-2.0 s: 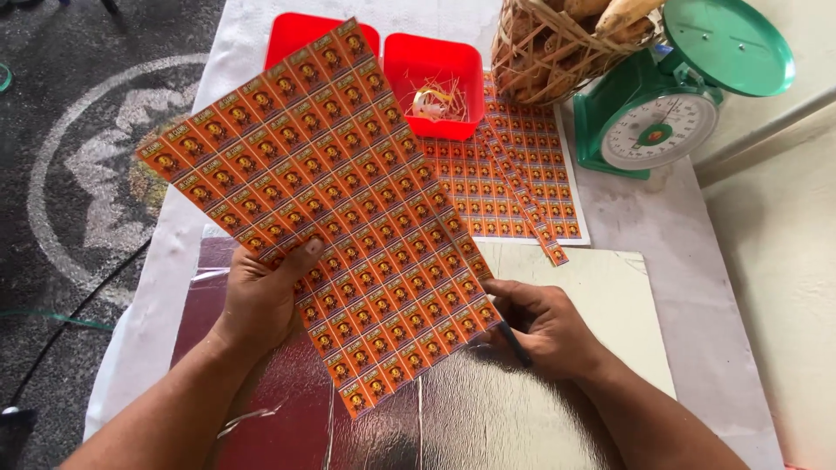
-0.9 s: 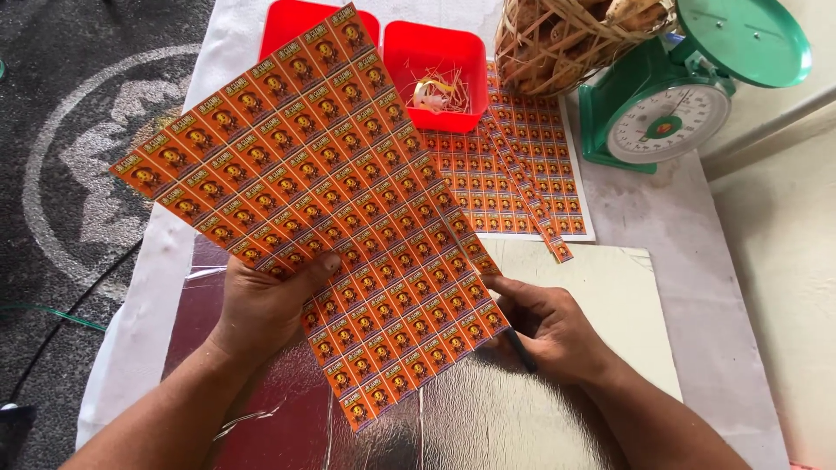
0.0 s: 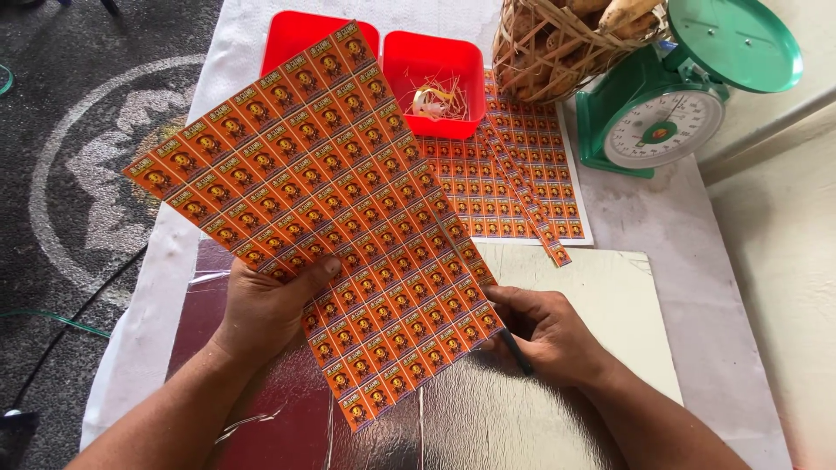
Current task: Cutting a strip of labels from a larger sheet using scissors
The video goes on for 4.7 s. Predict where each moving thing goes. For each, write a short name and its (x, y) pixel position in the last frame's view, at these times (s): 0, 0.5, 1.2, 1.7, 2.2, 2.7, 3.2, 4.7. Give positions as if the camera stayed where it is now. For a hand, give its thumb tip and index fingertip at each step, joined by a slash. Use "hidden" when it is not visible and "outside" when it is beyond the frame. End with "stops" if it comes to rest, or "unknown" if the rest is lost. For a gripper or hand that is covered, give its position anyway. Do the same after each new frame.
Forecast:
dark-handled scissors: (507, 337) (505, 336) (510, 333) (515, 341) (518, 345) (517, 346) (517, 345) (521, 351)
left hand: (336, 264)/(328, 230) (335, 264)/(327, 235) (336, 266)/(328, 233) (340, 267)/(333, 235) (341, 268)/(334, 233) (341, 268)/(333, 234) (341, 269)/(335, 233) (347, 273)/(343, 239)

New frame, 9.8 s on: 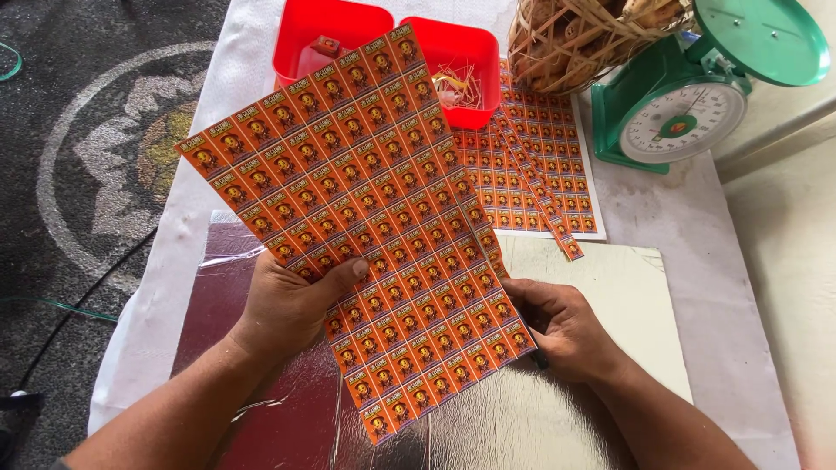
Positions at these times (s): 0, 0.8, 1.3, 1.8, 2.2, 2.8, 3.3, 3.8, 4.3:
dark-handled scissors: (537, 350) (534, 342) (528, 330) stops

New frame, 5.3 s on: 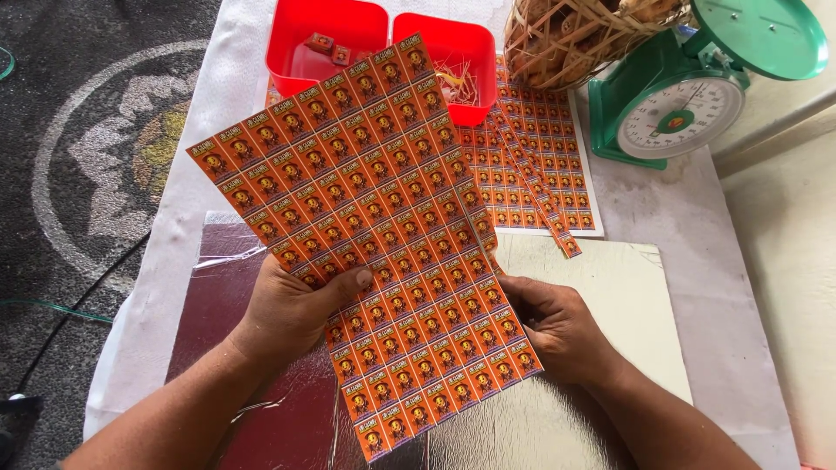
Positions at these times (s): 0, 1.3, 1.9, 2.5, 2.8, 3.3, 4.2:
orange label sheet: (379, 242) (377, 252) (380, 257) (379, 258) (379, 259) (380, 258) (389, 267)
left hand: (370, 274)/(372, 240) (349, 254)/(354, 228) (355, 263)/(358, 231) (356, 264)/(359, 235) (355, 265)/(358, 233) (356, 266)/(358, 240) (364, 272)/(369, 240)

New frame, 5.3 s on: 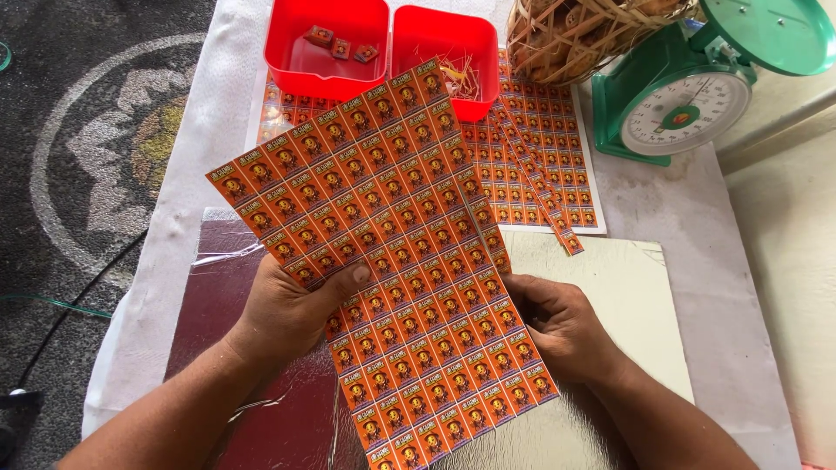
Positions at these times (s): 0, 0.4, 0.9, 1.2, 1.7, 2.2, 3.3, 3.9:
orange label sheet: (389, 266) (393, 275) (393, 274) (394, 274) (393, 274) (393, 274) (404, 290) (402, 290)
left hand: (366, 271)/(371, 237) (371, 276)/(377, 242) (372, 277)/(378, 245) (372, 277)/(379, 244) (370, 276)/(378, 245) (370, 276)/(378, 244) (366, 273)/(371, 268) (365, 274)/(372, 262)

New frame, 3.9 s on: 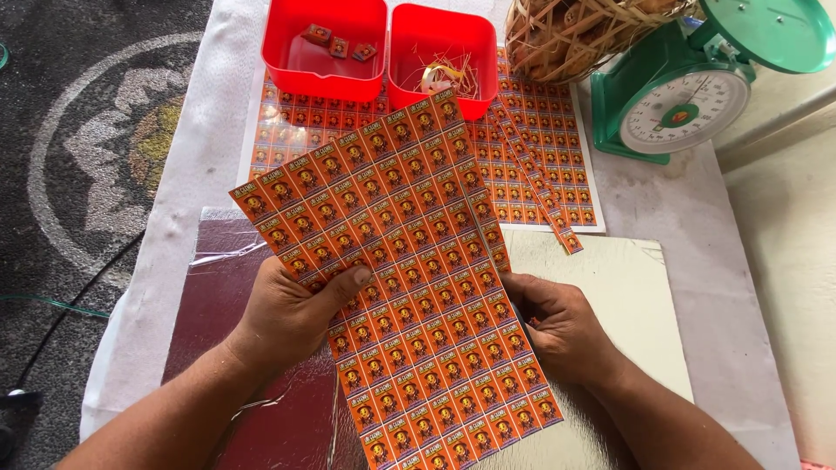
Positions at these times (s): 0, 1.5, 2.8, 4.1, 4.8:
left hand: (364, 273)/(371, 261) (370, 276)/(376, 262) (350, 262)/(344, 262) (355, 256)/(360, 231) (363, 270)/(359, 260)

